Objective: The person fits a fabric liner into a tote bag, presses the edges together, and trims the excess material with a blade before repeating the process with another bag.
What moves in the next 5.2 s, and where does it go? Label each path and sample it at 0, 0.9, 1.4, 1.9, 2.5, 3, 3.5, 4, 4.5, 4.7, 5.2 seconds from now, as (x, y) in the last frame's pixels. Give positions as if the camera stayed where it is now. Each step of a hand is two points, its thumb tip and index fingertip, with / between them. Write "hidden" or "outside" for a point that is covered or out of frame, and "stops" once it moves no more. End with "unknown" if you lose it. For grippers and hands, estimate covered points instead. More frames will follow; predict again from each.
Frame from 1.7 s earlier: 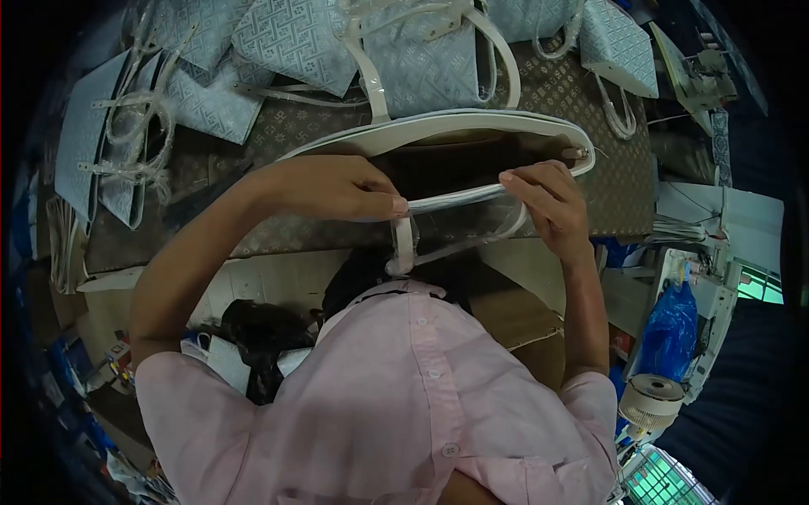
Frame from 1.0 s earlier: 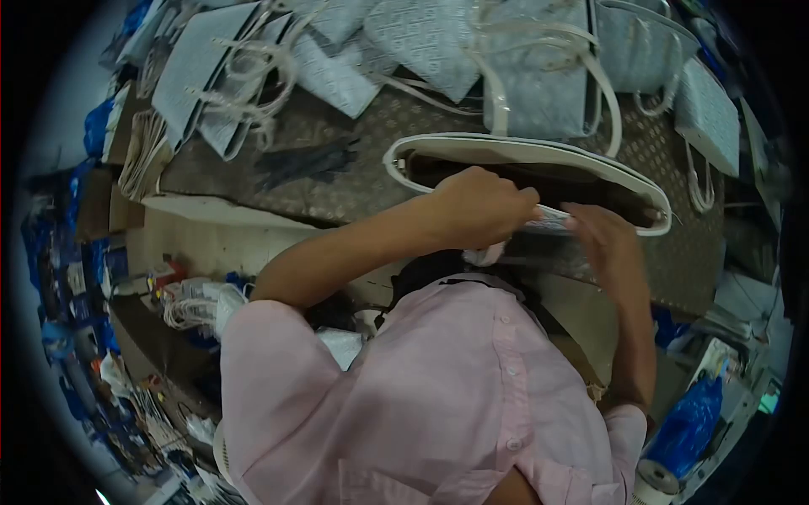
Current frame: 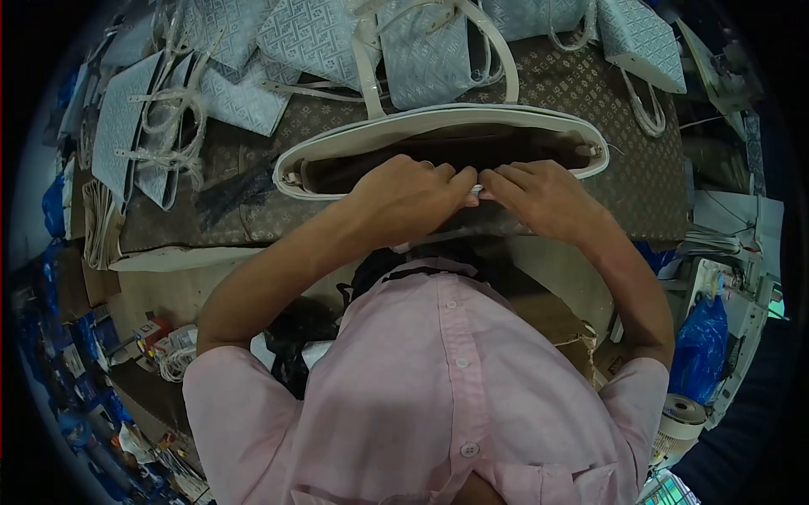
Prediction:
silver tote bag with brown liner: (442, 162) (429, 172) (406, 170) (354, 146) (353, 156) (369, 162) (408, 177) (429, 186) (453, 193) (468, 192) (463, 183)
left hand: (471, 205)/(451, 190) (343, 207)/(314, 192) (302, 228)/(293, 191) (283, 199)/(315, 159) (278, 217)/(319, 168) (307, 238)/(301, 218) (323, 232)/(328, 216) (327, 242)/(333, 228) (323, 239)/(324, 227) (305, 211)/(307, 189) (308, 164)/(328, 155)
right hand: (495, 200)/(489, 180) (557, 177)/(565, 164) (532, 184)/(539, 164) (312, 233)/(323, 219) (323, 237)/(324, 222) (315, 249)/(315, 219) (344, 231)/(345, 216) (367, 248)/(348, 222) (504, 221)/(505, 207) (569, 190)/(573, 171) (588, 122)/(574, 114)

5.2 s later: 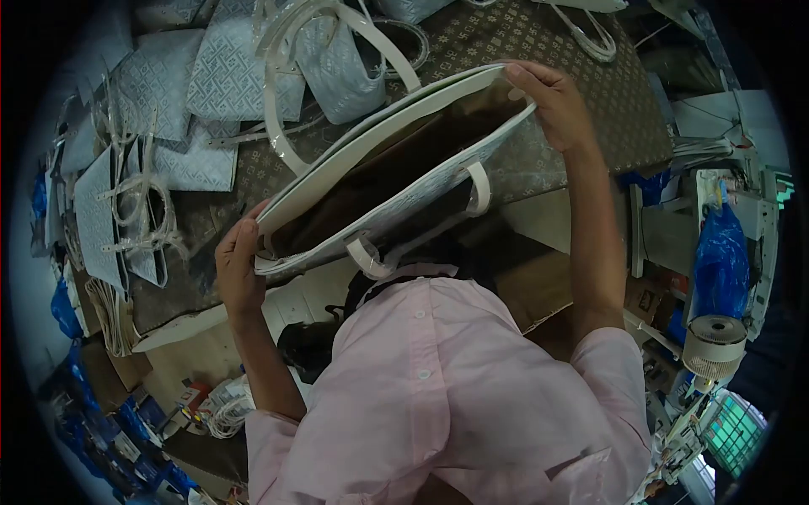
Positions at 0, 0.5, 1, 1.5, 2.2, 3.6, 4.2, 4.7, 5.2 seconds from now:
silver tote bag with brown liner: (394, 183) (377, 188) (371, 188) (367, 191) (393, 181) (385, 180) (392, 174) (397, 178) (407, 166)
left hand: (247, 218)/(266, 201) (256, 224)/(271, 210) (248, 218)/(273, 201) (243, 239)/(260, 217) (264, 212)/(271, 192) (276, 204)/(295, 159) (320, 159)/(334, 127) (385, 117)/(378, 107) (435, 96)/(412, 100)
right hand: (509, 71)/(495, 67) (507, 64)/(487, 63) (493, 62)/(475, 60) (493, 59)/(481, 64) (487, 79)/(474, 64) (505, 74)/(471, 64) (505, 76)/(473, 61) (499, 74)/(478, 59) (483, 80)/(477, 70)

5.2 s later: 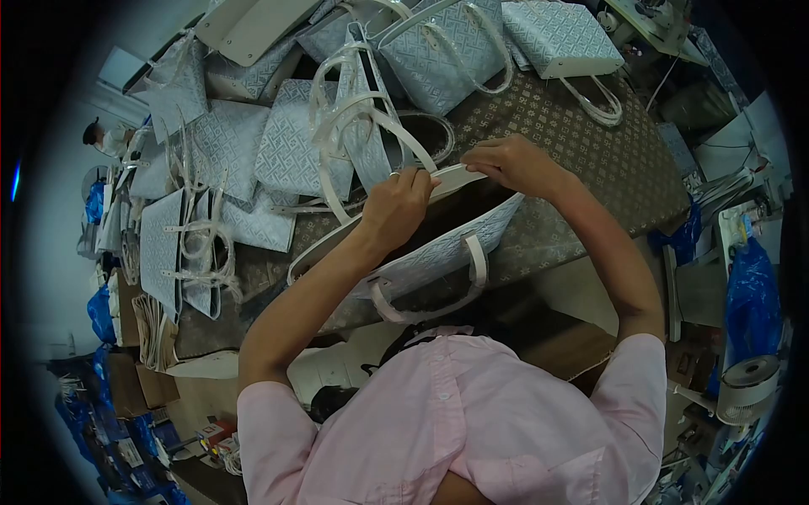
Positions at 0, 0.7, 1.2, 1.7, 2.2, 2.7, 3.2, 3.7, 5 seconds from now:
silver tote bag with brown liner: (417, 240) (425, 240) (427, 235) (402, 240) (433, 228) (340, 235) (316, 238) (328, 232) (438, 226)
left hand: (438, 186)/(421, 190) (434, 202)/(449, 172) (396, 217)/(409, 183) (308, 272)/(323, 255) (277, 264)/(284, 237) (303, 275)/(296, 235) (288, 289)/(299, 239) (306, 290)/(300, 237) (311, 290)/(316, 262)
right hand: (471, 171)/(468, 162) (497, 177)/(482, 162) (509, 175)/(507, 167) (502, 172)/(511, 171) (509, 169)/(507, 166) (391, 219)/(398, 186) (303, 284)/(293, 272) (296, 281)/(300, 270) (514, 163)/(531, 182)

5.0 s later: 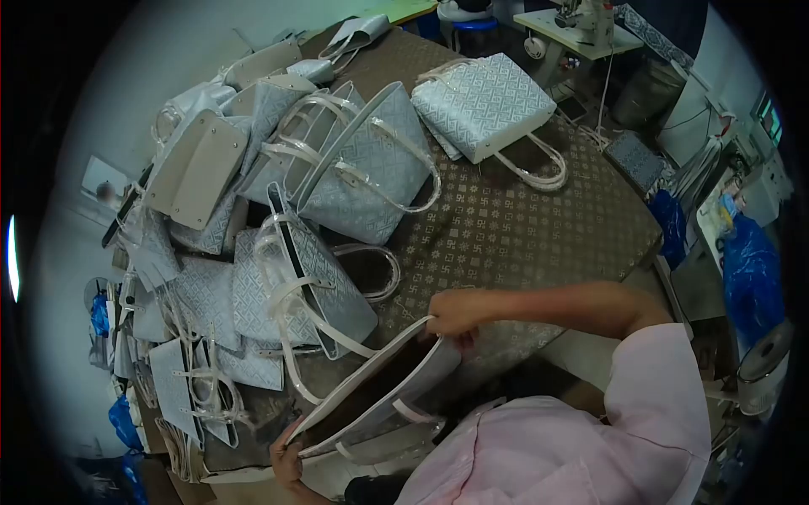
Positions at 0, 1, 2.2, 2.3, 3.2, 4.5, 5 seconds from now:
silver tote bag with brown liner: (379, 394) (485, 342) (483, 54) (472, 76) (468, 84) (452, 98) (452, 98)
silver tote bag without liner: (306, 280) (306, 280) (306, 280) (306, 280) (306, 280) (294, 306) (321, 404)
left hand: (299, 446)/(298, 422) (410, 425)/(417, 402) (457, 93)/(447, 98) (452, 116)/(443, 119) (453, 125)/(438, 130) (291, 420)/(293, 413) (257, 432)/(254, 423)
right hand: (429, 334)/(451, 345) (617, 284)/(592, 254) (569, 51)/(562, 53) (544, 72)/(547, 73) (548, 77)/(551, 77) (302, 306)/(293, 287) (307, 387)/(294, 381)

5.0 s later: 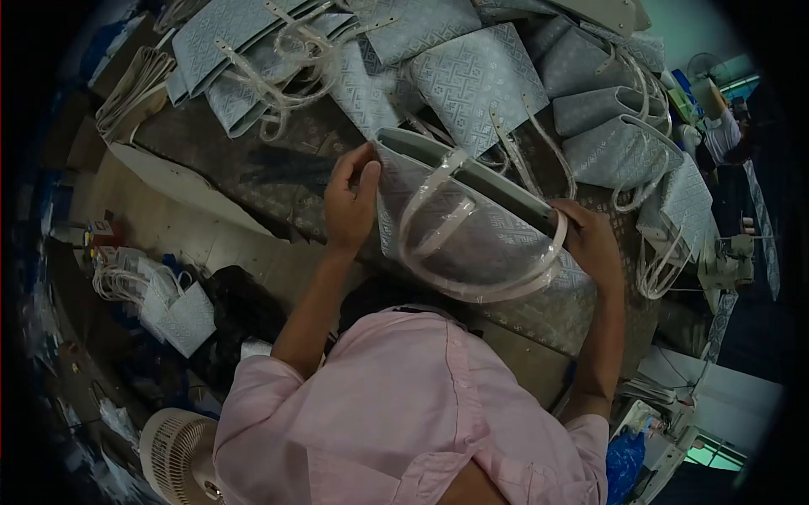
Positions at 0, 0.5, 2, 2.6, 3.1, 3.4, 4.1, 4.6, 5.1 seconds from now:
silver tote bag without liner: (468, 221) (504, 250) (474, 255) (474, 255) (474, 255) (473, 250) (478, 240) (483, 243) (486, 241)
black reinforcing strip: hidden hidden hidden (292, 128) (589, 188) (575, 258) (555, 258) stops
left hand: (376, 163)/(375, 148) (448, 220)/(445, 197) (303, 161)/(303, 158) (287, 167)/(284, 151) (437, 160)/(448, 147) (463, 214)/(463, 201) (454, 197)/(463, 182) (460, 191)/(464, 189) (461, 180)/(462, 179)
right hand: (560, 220)/(553, 199) (577, 192)/(570, 213) (369, 105)/(374, 99) (308, 140)/(308, 134) (598, 227)/(603, 213) (577, 272)/(581, 259) (568, 248)/(575, 236) (569, 244)/(577, 237) (568, 240)/(577, 238)

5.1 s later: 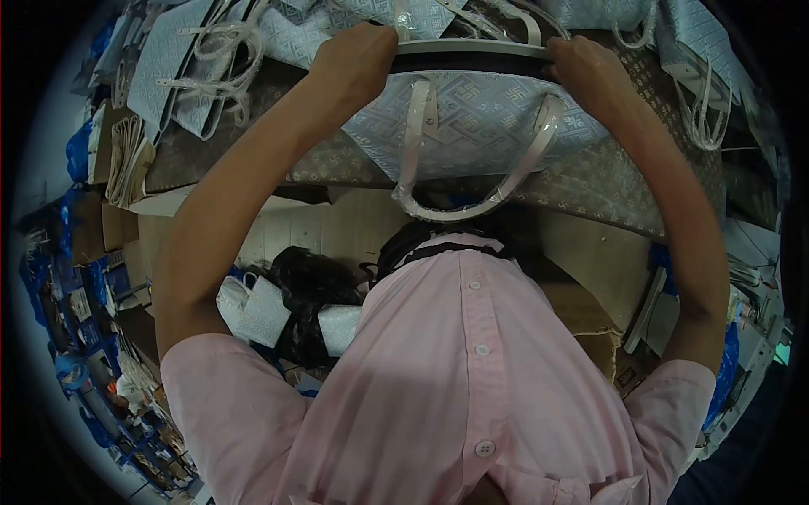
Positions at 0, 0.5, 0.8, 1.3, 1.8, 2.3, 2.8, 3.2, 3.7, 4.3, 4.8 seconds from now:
black reinforcing strip: (470, 61) (467, 67) (428, 48) (371, 72) (288, 79) hidden hidden hidden hidden hidden hidden
black reinforcing strip: hidden hidden hidden hidden hidden hidden hidden (173, 100) outside (524, 46) (498, 66)
left hand: (372, 53)/(377, 52) (342, 62)/(347, 61) (342, 65)/(325, 46) (323, 91)/(322, 85) (248, 174)/(238, 172) (249, 173)/(243, 165) (235, 155)/(225, 147) (253, 158)/(255, 159) (351, 60)/(348, 14) (467, 50)/(471, 36) (429, 61)/(437, 56)
right hand: (547, 66)/(560, 60) (590, 66)/(590, 73) (576, 69)/(591, 49) (599, 89)/(600, 82) (257, 146)/(259, 141) (263, 160)/(263, 150) (253, 164)/(264, 158) (160, 91)/(186, 87) outside (597, 74)/(594, 52) (581, 87)/(566, 70)

